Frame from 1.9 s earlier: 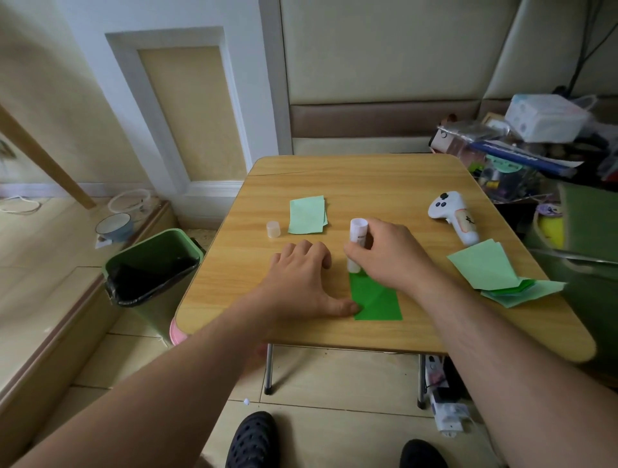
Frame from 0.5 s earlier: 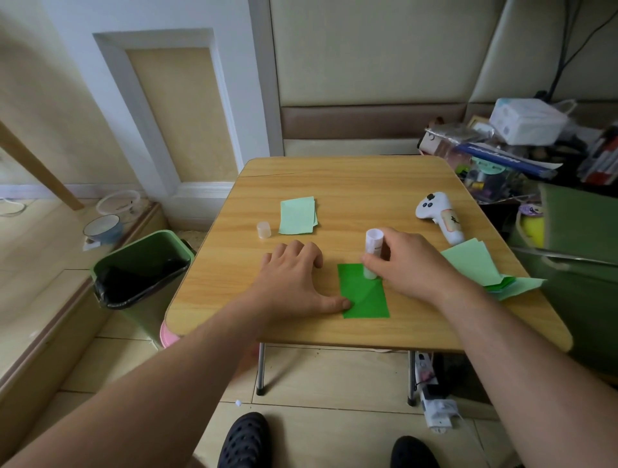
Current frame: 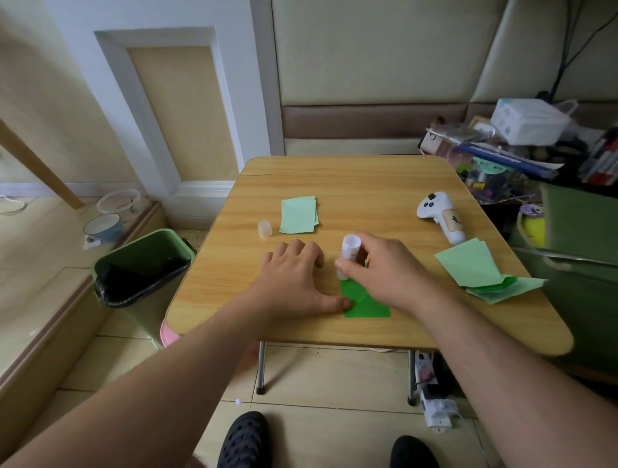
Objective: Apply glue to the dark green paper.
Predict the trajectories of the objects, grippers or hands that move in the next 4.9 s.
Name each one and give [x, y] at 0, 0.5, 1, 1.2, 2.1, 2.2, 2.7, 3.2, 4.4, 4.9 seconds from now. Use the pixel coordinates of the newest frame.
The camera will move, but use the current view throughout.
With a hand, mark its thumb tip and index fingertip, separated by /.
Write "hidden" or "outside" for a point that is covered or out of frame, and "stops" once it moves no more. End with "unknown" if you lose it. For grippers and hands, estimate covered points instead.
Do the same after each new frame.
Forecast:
white glue stick: [348, 257] [380, 256] [353, 259] [375, 256] [388, 268] [394, 252] [383, 259] [393, 248] [383, 265] [389, 248]
right hand: [337, 259]/[349, 260] [372, 258]/[380, 259] [343, 262]/[354, 263] [365, 258]/[372, 257] [376, 269]/[386, 273] [382, 252]/[392, 258] [372, 262]/[379, 262] [379, 245]/[389, 252] [375, 270]/[383, 272] [377, 244]/[386, 251]

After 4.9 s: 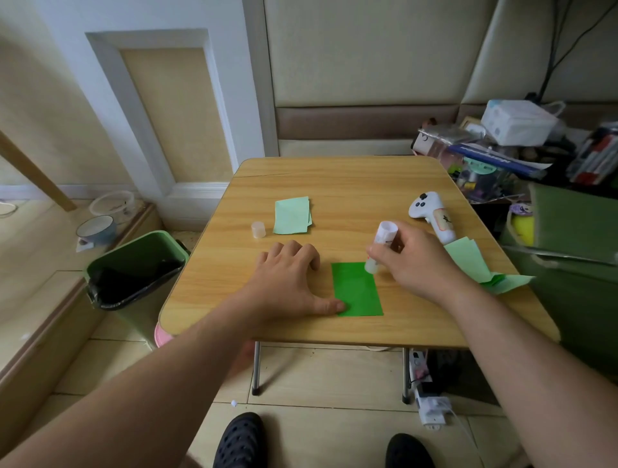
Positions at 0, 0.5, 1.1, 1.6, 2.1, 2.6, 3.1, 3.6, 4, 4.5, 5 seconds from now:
white glue stick: [380, 247] [340, 260] [365, 251] [362, 262] [347, 257] [374, 262] [341, 265] [378, 263] [342, 269] [376, 260] [366, 269]
right hand: [369, 243]/[377, 250] [328, 259]/[343, 263] [355, 251]/[366, 257] [352, 265]/[363, 267] [336, 259]/[349, 262] [365, 265]/[375, 269] [329, 269]/[342, 270] [370, 264]/[383, 268] [331, 272]/[345, 273] [367, 263]/[381, 267] [357, 275]/[365, 276]

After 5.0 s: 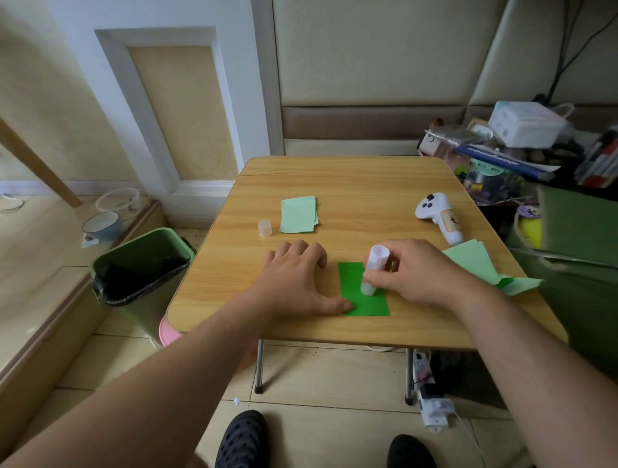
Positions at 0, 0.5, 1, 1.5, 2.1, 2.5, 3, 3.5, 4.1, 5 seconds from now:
white glue stick: [374, 269] [360, 266] [383, 271] [350, 276] [394, 272] [386, 272] [380, 255] [345, 266] [352, 258] [352, 265]
left hand: [349, 306]/[321, 268] [349, 306]/[322, 268] [348, 311]/[322, 269] [347, 311]/[322, 270] [347, 311]/[323, 269] [347, 311]/[322, 270] [346, 310]/[322, 270] [312, 277]/[329, 257] [317, 272]/[337, 261] [317, 272]/[337, 263]
right hand: [364, 274]/[373, 276] [349, 270]/[358, 272] [374, 277]/[383, 278] [339, 281]/[352, 281] [385, 277]/[398, 278] [376, 278]/[382, 278] [369, 256]/[375, 259] [334, 267]/[348, 271] [340, 259]/[352, 262] [341, 268]/[352, 271]

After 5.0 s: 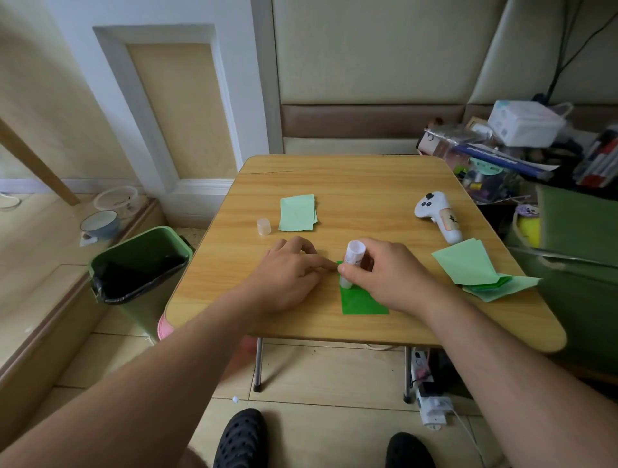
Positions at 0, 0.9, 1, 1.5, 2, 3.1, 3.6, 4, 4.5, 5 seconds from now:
white glue stick: [351, 263] [354, 279] [351, 286] [347, 285] [361, 265] [367, 282] [375, 274] [379, 286] [358, 285] [390, 288]
left hand: [317, 270]/[336, 262] [317, 269]/[337, 261] [317, 269]/[336, 261] [318, 270]/[335, 262] [319, 268]/[337, 262] [344, 288]/[335, 263] stops
right hand: [340, 266]/[352, 269] [341, 283]/[355, 286] [339, 290]/[353, 291] [336, 292]/[348, 290] [349, 266]/[359, 269] [355, 289]/[363, 286] [366, 281]/[375, 279] [369, 293]/[372, 290] [347, 293]/[353, 290] [380, 296]/[386, 292]

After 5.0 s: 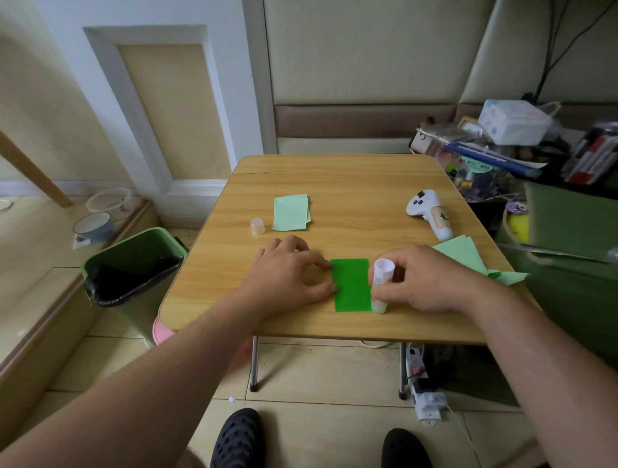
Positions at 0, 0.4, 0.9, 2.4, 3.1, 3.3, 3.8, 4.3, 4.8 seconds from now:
white glue stick: [381, 285] [363, 280] [385, 285] [382, 257] [353, 265] [351, 275] [351, 270] [356, 271] [376, 239]
left hand: [336, 286]/[328, 262] [335, 285]/[329, 262] [336, 285]/[330, 262] [336, 285]/[329, 262] [323, 269]/[328, 261] stops
right hand: [372, 292]/[377, 289] [353, 287]/[362, 286] [377, 293]/[381, 290] [370, 261]/[375, 263] [339, 266]/[353, 271] [339, 276]/[353, 279] [340, 270]/[354, 275] [345, 273]/[355, 275] [365, 235]/[374, 241]

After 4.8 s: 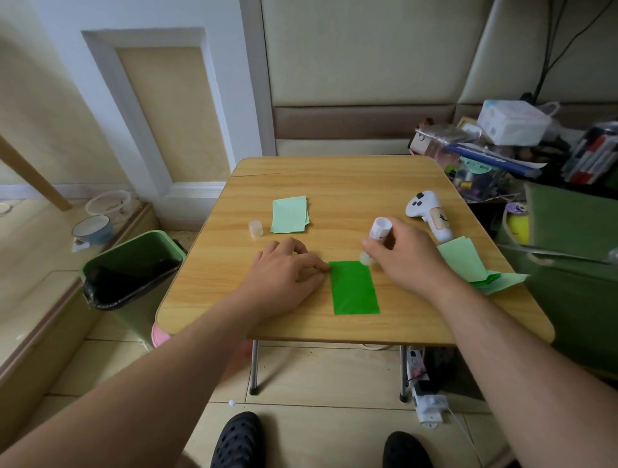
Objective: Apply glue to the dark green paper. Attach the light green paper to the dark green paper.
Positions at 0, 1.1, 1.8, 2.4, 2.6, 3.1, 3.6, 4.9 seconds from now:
white glue stick: [375, 241] [361, 241] [352, 227] [386, 225] [394, 224] stops
light green paper sheet: [463, 260] [463, 260] [463, 260] [463, 260] [463, 260] [461, 265] [471, 260] [395, 255]
left hand: [323, 273]/[328, 263] [311, 266]/[317, 265] [332, 232]/[345, 222] [340, 250]/[342, 249] [328, 249]/[341, 243] [363, 265]/[382, 259] [387, 275]/[407, 270] [360, 234]/[363, 232]
right hand: [364, 237]/[373, 244] [354, 238]/[363, 244] [340, 240]/[346, 225] [377, 240]/[386, 224] [423, 223]/[426, 205] [439, 260]/[463, 245] [463, 243]/[460, 237] [404, 212]/[392, 236]

